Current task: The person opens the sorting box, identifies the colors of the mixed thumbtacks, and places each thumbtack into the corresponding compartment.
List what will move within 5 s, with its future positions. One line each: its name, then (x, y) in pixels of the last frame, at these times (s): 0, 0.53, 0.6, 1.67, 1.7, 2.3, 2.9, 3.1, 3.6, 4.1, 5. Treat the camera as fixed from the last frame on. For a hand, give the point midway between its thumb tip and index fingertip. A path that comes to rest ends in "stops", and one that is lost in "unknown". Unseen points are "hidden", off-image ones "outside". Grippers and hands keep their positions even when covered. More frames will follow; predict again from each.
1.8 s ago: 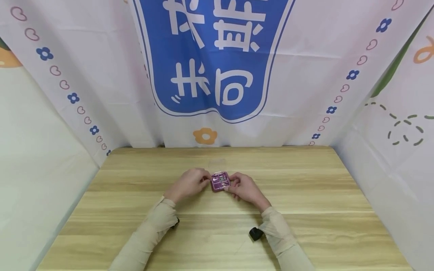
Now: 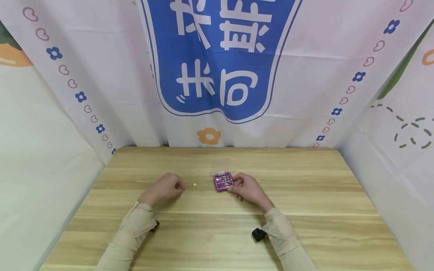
left hand: (177, 190) (180, 188) (181, 188) (198, 180) (198, 180) (207, 178) (213, 178) (213, 178) (213, 178) (209, 178) (189, 179)

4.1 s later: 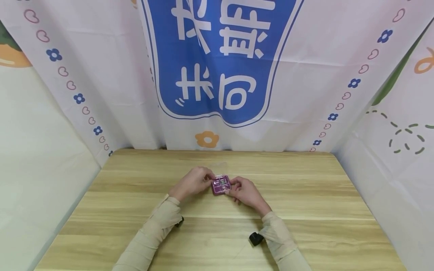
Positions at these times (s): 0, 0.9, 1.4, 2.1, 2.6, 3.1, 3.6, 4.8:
left hand: (207, 182) (186, 182) (177, 187) (176, 188) (179, 186) (187, 184) (195, 183) (212, 182)

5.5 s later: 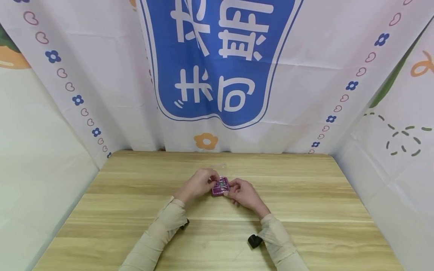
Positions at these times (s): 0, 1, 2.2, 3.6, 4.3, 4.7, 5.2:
left hand: (211, 183) (193, 184) (186, 189) (192, 188) (200, 188) (205, 189) (210, 189)

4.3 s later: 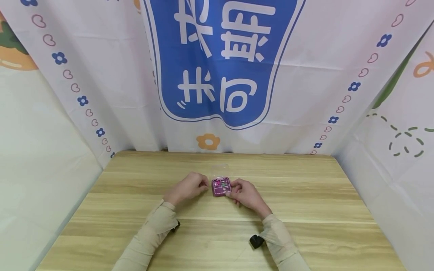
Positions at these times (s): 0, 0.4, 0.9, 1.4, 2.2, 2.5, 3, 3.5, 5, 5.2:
left hand: (202, 188) (207, 189) (212, 190) (212, 189) (204, 187) (194, 185) (177, 191) (170, 196) (180, 191) (183, 189)

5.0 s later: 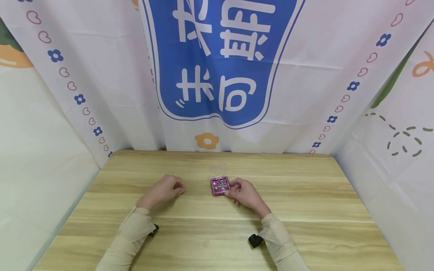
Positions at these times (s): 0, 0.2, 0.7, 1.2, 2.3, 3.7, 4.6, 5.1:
purple sorting box with clear lid: (220, 186) (220, 186) (220, 186) (220, 186) (221, 185) (221, 186) (224, 179) (226, 179)
left hand: (178, 190) (182, 188) (192, 184) (205, 187) (208, 186) (209, 185) (213, 173) (215, 177)
right hand: (221, 189) (221, 189) (221, 189) (221, 189) (221, 189) (221, 181) (222, 179) (225, 175)

